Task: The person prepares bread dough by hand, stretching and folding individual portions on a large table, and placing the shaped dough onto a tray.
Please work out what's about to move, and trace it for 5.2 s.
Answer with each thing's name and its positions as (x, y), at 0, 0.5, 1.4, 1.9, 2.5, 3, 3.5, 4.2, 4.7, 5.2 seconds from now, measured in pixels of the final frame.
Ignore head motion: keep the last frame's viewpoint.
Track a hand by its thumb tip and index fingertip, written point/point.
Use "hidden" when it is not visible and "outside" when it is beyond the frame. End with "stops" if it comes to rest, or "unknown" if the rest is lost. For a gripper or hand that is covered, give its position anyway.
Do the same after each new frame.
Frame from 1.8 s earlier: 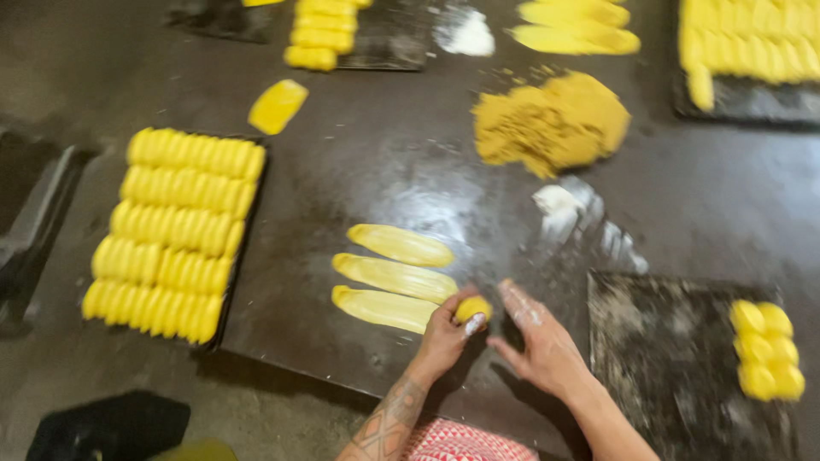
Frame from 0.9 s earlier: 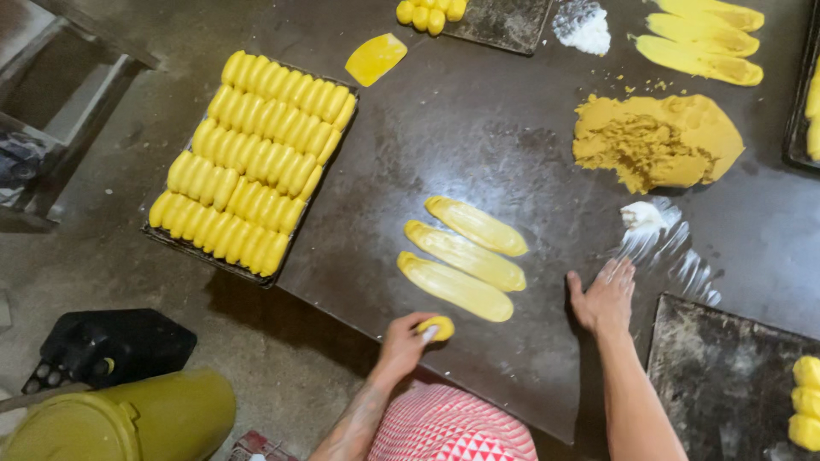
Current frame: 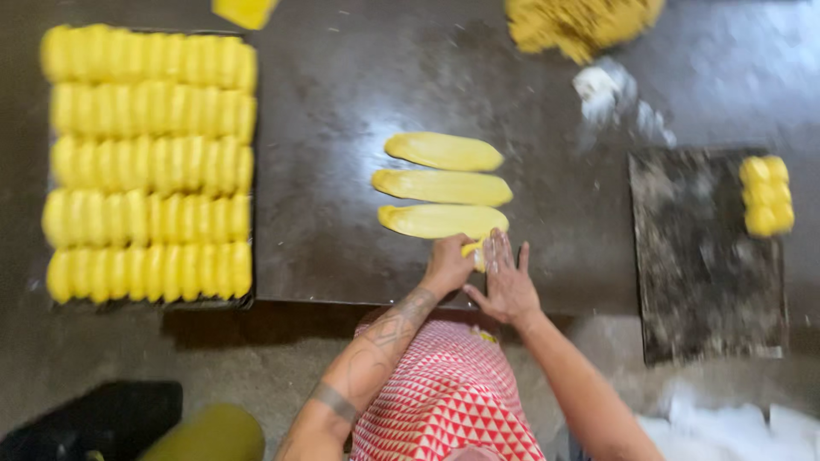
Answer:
yellow dough piece: (477, 252) (467, 252) (453, 246) (459, 262) stops
yellow dough piece: (761, 220) (761, 220) (761, 220) (767, 216) (626, 224) (466, 310) (471, 289) (493, 286) (492, 290) (484, 299)
left hand: (481, 250)/(476, 240) (448, 247)/(447, 242) (394, 240)/(395, 227) (389, 252)/(386, 243) (621, 241)/(610, 209) (481, 309)/(464, 299) (478, 288)/(470, 277) (481, 288)/(475, 273) (454, 298)/(455, 284) (438, 304)/(435, 287)
right hand: (462, 288)/(489, 237) (461, 279)/(496, 232) (550, 260)/(572, 234) (753, 230)/(773, 214) (661, 259)/(674, 229) (591, 127)/(628, 97) (562, 222)/(587, 186) (456, 335)/(482, 284) (442, 331)/(466, 278) (434, 342)/(470, 288)

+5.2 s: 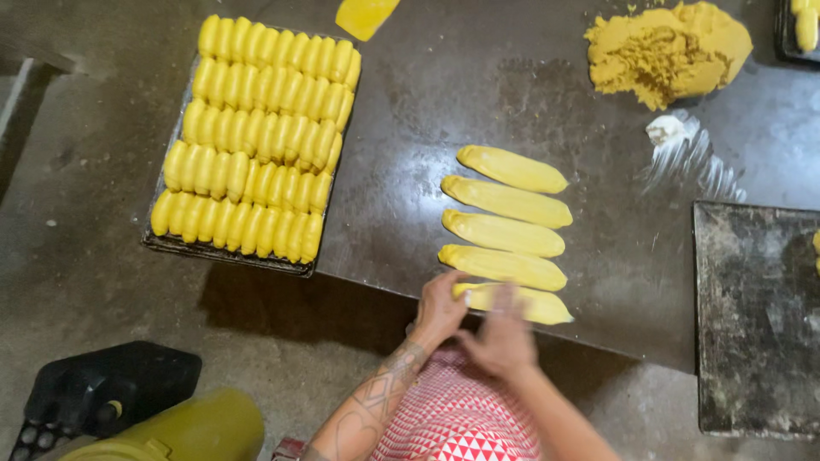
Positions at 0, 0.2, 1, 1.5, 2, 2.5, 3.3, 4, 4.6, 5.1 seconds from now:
yellow dough piece: (512, 302) (507, 305) (480, 303) stops
pinch of ochre filling: hidden hidden hidden hidden (595, 97) (550, 114) (470, 145) stops
pinch of ochre filling: hidden hidden hidden hidden hidden hidden hidden (531, 141) (454, 171) (461, 163)
left hand: (470, 293)/(470, 277) (443, 286)/(442, 272) (404, 202)/(391, 182) (405, 196)/(392, 176) (403, 202)/(387, 183) (397, 196)/(383, 179) (395, 192)/(383, 173) stops
right hand: (458, 333)/(501, 287) (437, 333)/(469, 283) (603, 207)/(609, 191) (604, 106)/(608, 77) (603, 102)/(599, 105) (468, 172)/(465, 146) (581, 90)/(581, 74) (538, 146)/(534, 143) (457, 195)/(459, 171) (560, 116)/(560, 99)

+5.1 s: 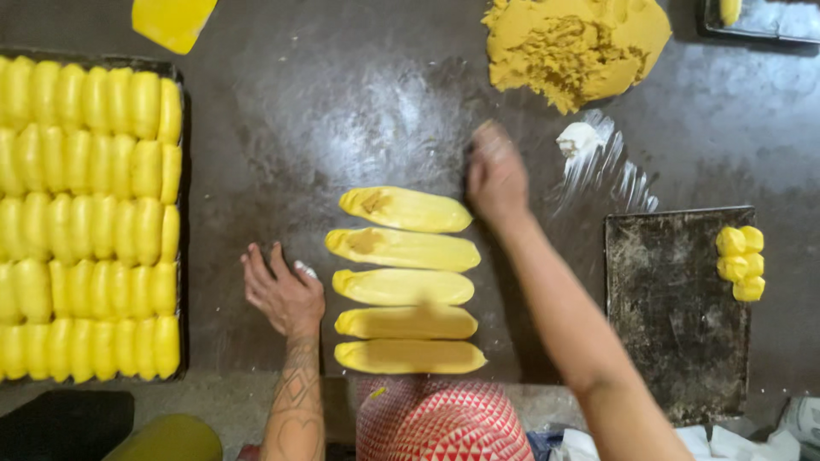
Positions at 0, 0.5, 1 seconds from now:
right hand: (479, 158)/(477, 136) (530, 102)/(532, 69) (469, 204)/(459, 195)

